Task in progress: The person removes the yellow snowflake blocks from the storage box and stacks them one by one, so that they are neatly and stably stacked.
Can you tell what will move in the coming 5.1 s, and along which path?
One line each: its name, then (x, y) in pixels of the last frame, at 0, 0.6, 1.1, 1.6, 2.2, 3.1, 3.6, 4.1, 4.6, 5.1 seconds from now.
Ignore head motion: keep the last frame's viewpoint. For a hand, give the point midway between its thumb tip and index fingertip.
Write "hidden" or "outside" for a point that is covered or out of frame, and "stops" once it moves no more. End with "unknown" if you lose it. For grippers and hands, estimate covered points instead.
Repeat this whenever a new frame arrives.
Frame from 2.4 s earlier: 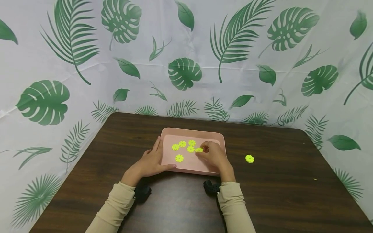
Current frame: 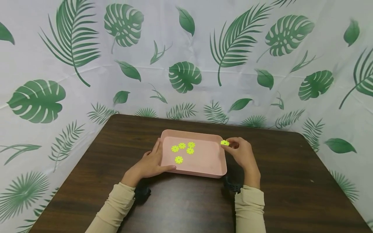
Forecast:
yellow snowflake block: (225, 142) (233, 143) (238, 145) (247, 148) (253, 156) (249, 159) stops
right hand: (226, 144) (234, 144) (240, 145) (249, 148) (254, 157) (251, 160) stops

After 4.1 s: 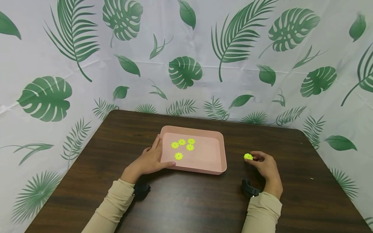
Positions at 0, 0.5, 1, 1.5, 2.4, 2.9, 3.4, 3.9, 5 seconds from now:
right hand: (250, 157) (250, 157) (251, 155) (253, 147) (231, 133) (204, 135) (181, 147) (179, 157) (180, 156)

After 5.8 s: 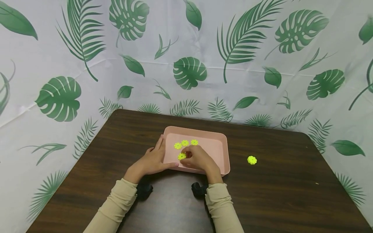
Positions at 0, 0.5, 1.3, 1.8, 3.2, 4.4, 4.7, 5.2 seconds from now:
yellow snowflake block: (182, 156) (185, 154) (197, 148) (206, 146) (225, 144) (234, 144) (240, 146) (257, 155)
right hand: (183, 159) (185, 156) (197, 150) (206, 149) (227, 145) (235, 146) (241, 147) (257, 155)

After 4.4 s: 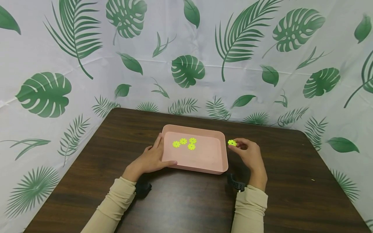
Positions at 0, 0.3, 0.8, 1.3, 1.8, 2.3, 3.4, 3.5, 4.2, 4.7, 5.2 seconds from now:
yellow snowflake block: (232, 142) (238, 144) (255, 153) (253, 154) (252, 155) (250, 155) (250, 156) (250, 156) (249, 159) stops
right hand: (233, 144) (239, 145) (255, 153) (254, 155) (253, 156) (252, 157) (252, 157) (252, 157) (256, 147) (240, 134) (217, 130)

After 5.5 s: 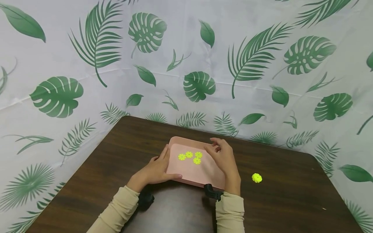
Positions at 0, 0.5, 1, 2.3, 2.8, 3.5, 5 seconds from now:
yellow snowflake block: (197, 161) (197, 161) (197, 160) (197, 160) (202, 156) (220, 154) (260, 169)
right hand: (209, 144) (200, 158) (199, 161) (199, 161) (204, 158) (222, 155) (261, 170)

